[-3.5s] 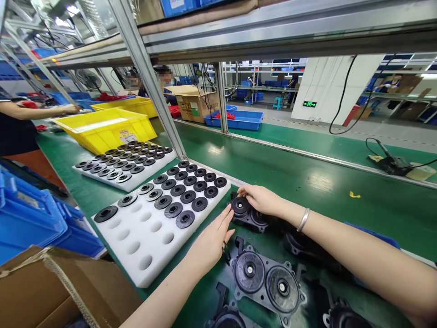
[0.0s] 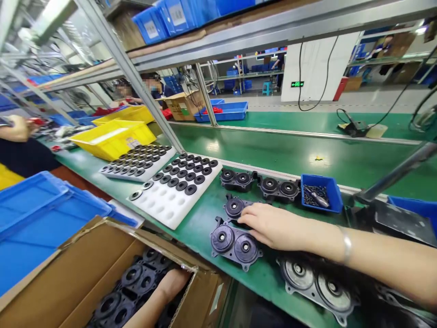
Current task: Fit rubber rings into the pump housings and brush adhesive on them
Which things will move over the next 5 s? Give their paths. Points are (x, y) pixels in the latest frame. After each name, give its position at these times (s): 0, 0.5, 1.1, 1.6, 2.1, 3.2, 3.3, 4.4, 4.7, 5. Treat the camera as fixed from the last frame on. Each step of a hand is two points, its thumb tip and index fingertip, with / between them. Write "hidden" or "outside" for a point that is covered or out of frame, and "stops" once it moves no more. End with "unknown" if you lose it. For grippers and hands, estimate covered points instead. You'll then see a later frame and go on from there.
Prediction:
black round impeller: (135, 195) (135, 195) (135, 195) (134, 196) (133, 197) (128, 192) (103, 188) (206, 209) (210, 213) (210, 213)
bunch of black rubber rings: hidden hidden (189, 235) (148, 200) (137, 204) (132, 202) (118, 196) (196, 228) (190, 215) (146, 193)
right hand: (249, 234)/(239, 229) (211, 249)/(219, 231) (227, 205)/(230, 202) (233, 194)/(234, 197) (214, 215)/(209, 199) (204, 226)/(204, 202) (204, 225)/(204, 202) (221, 199)/(223, 194) (221, 200)/(222, 194) (205, 220)/(204, 200)

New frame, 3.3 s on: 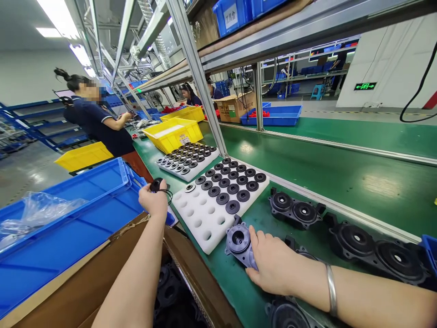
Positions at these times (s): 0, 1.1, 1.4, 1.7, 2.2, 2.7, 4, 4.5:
black twin-chamber pump housing: (244, 248) (254, 253) (254, 253) (249, 250) (244, 246) stops
black round impeller: (156, 185) (257, 249) (261, 256) (261, 256) hidden hidden hidden hidden
black round impeller: (190, 188) (190, 188) (190, 188) (191, 187) (190, 187) (190, 189) (184, 179) (213, 200)
bunch of black rubber rings: (167, 195) (244, 279) (237, 253) (190, 197) (191, 195) (191, 193) (189, 193) (188, 229)
left hand: (170, 181)/(160, 179) (266, 263)/(258, 240) (247, 235)/(241, 214) (196, 185)/(190, 181) (193, 189)/(186, 187) (193, 187)/(186, 186) (190, 177)/(183, 173) (200, 188)/(215, 198)
right hand: (249, 269)/(250, 230) (280, 242)/(278, 229) (280, 242)/(276, 229) (256, 270)/(253, 231) (248, 269)/(250, 231) stops

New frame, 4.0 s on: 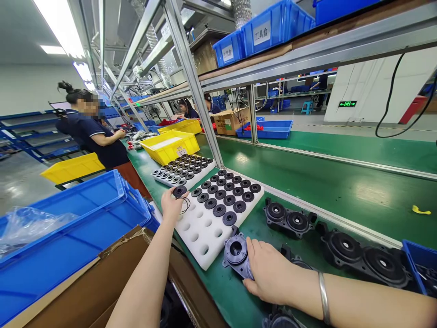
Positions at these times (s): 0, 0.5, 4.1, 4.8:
black round impeller: (180, 191) (209, 212) hidden hidden
bunch of black rubber rings: (184, 205) (185, 242) hidden hidden
left hand: (186, 189)/(179, 186) (197, 200)/(211, 209) unknown

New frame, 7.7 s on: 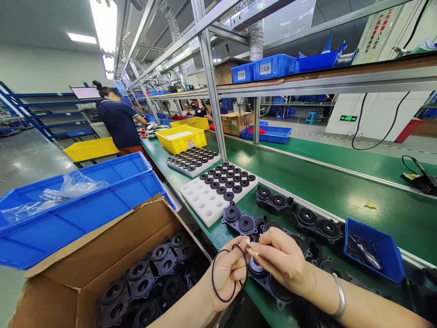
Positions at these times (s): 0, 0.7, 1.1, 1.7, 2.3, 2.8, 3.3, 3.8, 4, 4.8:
bunch of black rubber rings: (229, 272) (227, 266) (219, 228) (222, 217) (222, 218) (223, 219) (227, 223) (238, 234) (248, 235) (236, 238)
small white shaft pin: (251, 248) (250, 254) (234, 217) (228, 211) (230, 211) (231, 212) (233, 211) (236, 209) stops
small white shaft pin: hidden hidden hidden hidden (271, 224) (274, 223) (276, 220) (279, 218) (280, 215) (272, 225)
left hand: (247, 244)/(244, 246) (252, 247)/(242, 257) (237, 212)/(229, 220) (231, 205)/(227, 206) (226, 207)/(227, 209) (223, 212)/(227, 213) (226, 218)/(231, 219) (253, 220)/(252, 227) (260, 216)/(258, 223) (259, 215)/(255, 229)
right hand: (258, 251)/(251, 252) (262, 275)/(258, 276) (266, 246)/(254, 241) (281, 232)/(270, 234) (281, 231)/(271, 234) (282, 233)/(273, 240) (274, 235)/(271, 238) (275, 219)/(272, 221) (279, 216)/(278, 220) (273, 218)/(274, 223)

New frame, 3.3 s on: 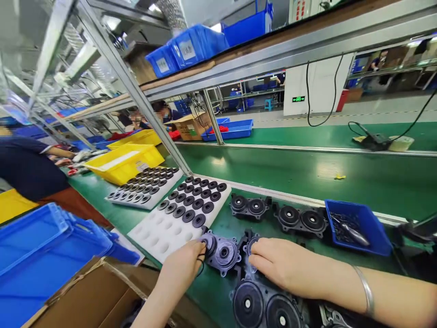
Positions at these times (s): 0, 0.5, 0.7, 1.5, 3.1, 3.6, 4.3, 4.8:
bunch of black rubber rings: (201, 262) (205, 301) (219, 300) (200, 317) hidden (207, 284) (193, 325) (209, 266)
small white shaft pin: (256, 247) (257, 243) (257, 242) (248, 268) hidden (235, 274) (230, 285) (221, 253)
left hand: (198, 256)/(205, 253) (221, 271)/(227, 270) (228, 263)/(233, 264) (226, 262)/(231, 274) unknown
right hand: (259, 265)/(257, 269) (251, 253)/(251, 249) (254, 252)/(258, 246) (244, 266)/(252, 259) unknown

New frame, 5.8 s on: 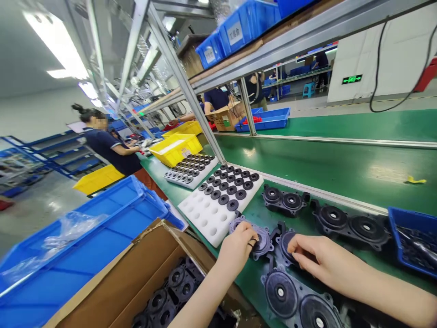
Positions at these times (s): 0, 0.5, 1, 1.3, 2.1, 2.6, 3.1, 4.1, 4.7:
bunch of black rubber rings: (253, 242) (253, 250) (255, 261) (255, 270) (236, 302) (230, 267) hidden hidden hidden
black rubber ring: hidden hidden hidden (259, 256) (255, 272) (252, 244) (254, 240) stops
left hand: (251, 240)/(258, 242) (259, 248)/(258, 244) (265, 243)/(263, 235) (258, 243)/(265, 237) (245, 276)/(251, 273) (238, 254)/(243, 246) (247, 260)/(254, 246) (237, 264)/(254, 251) (235, 264)/(255, 250)
right hand: (294, 253)/(294, 262) (290, 255)/(291, 266) (290, 276)/(290, 280) (265, 272)/(262, 260) (264, 274)/(269, 278) (261, 246)/(265, 251) (259, 252)/(266, 252) (264, 225)/(259, 227) (272, 241)/(264, 241)

